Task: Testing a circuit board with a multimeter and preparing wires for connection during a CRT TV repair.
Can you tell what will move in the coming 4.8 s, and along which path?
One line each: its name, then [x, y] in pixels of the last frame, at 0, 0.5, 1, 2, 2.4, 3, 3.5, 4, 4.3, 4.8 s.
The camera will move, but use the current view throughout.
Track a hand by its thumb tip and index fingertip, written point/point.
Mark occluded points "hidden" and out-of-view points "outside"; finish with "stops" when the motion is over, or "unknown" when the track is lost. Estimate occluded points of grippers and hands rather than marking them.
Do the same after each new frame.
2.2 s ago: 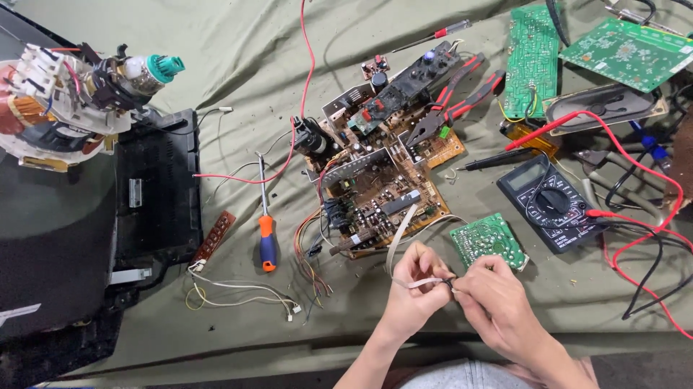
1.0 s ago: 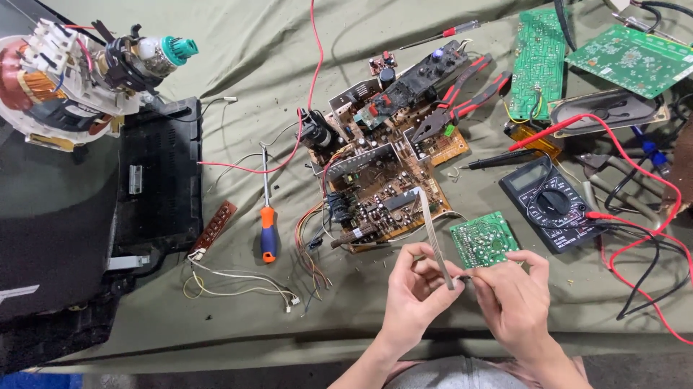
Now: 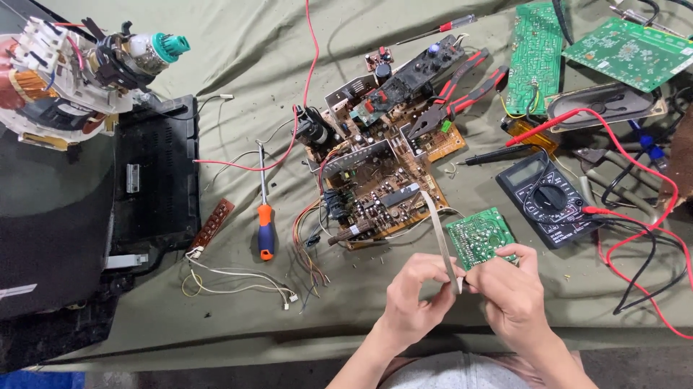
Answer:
gray ribbon cable: [450, 272] [435, 270] [406, 277] [425, 254] [428, 255] [415, 251] [398, 252] [411, 255] [409, 257] [421, 263]
left hand: [452, 281]/[445, 280] [440, 274]/[448, 269] [449, 290]/[443, 293] [440, 256]/[427, 268] [436, 254]/[426, 272] [427, 253]/[417, 268] [422, 254]/[422, 253] [431, 255]/[424, 249] [439, 255]/[430, 250] [442, 264]/[440, 252]
right hand: [502, 280]/[480, 297] [461, 278]/[455, 279] [453, 289]/[440, 289] [444, 274]/[457, 289] [446, 278]/[453, 296] [446, 281]/[450, 290] [448, 313]/[445, 300] [455, 263]/[451, 262] [449, 258]/[455, 268] [454, 260]/[451, 261]

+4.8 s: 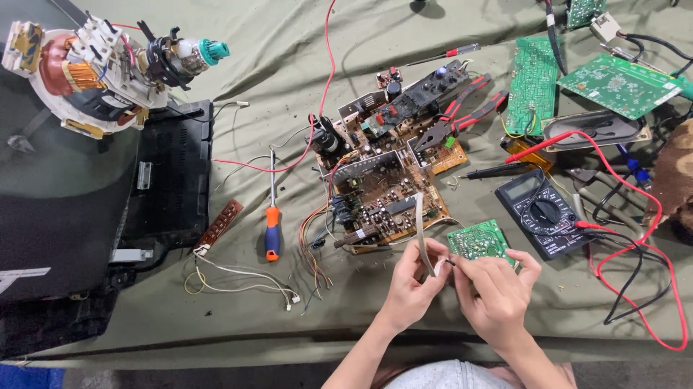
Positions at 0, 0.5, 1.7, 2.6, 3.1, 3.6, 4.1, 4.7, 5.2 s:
gray ribbon cable: [427, 263] [420, 263] [427, 266] [434, 258] [413, 255] [404, 247] [384, 222] [431, 243] [450, 215]
small square green circuit board: [479, 244] [479, 244] [479, 244] [479, 244] [479, 244] [479, 244] [453, 260] [461, 241] [461, 241]
left hand: [447, 264]/[444, 254] [449, 266]/[450, 260] [447, 265]/[450, 265] [440, 261]/[442, 260] [429, 256]/[449, 264] [417, 252]/[438, 269] [396, 233]/[416, 245] [432, 256]/[440, 256] [458, 274]/[454, 287]
right hand: [459, 261]/[456, 261] [464, 267]/[460, 266] [453, 266]/[456, 278] [475, 267]/[468, 284] [442, 278]/[451, 288] [430, 291]/[452, 312] [432, 321]/[455, 342] [450, 279]/[446, 246] [444, 232]/[432, 250]

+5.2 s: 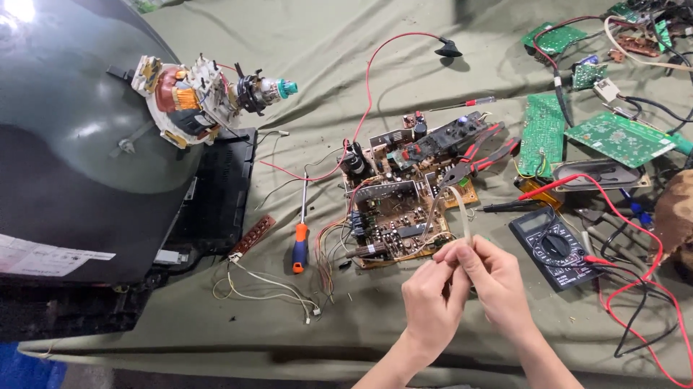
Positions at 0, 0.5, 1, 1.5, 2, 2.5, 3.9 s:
gray ribbon cable: [467, 232] [531, 205] [502, 222] [480, 253] [460, 269] [474, 264] [488, 285]
left hand: [473, 286]/[469, 297] [518, 301]/[517, 308] [433, 344]/[420, 344] [370, 333]/[370, 333] [449, 291]/[449, 275] [425, 271]/[438, 272] [472, 299]/[471, 297]
right hand: [461, 246]/[450, 263] [537, 218]/[529, 223] [507, 231]/[493, 243] [491, 242]/[478, 252] [467, 260]/[456, 259] [503, 266]/[528, 240] [516, 248]/[514, 242]

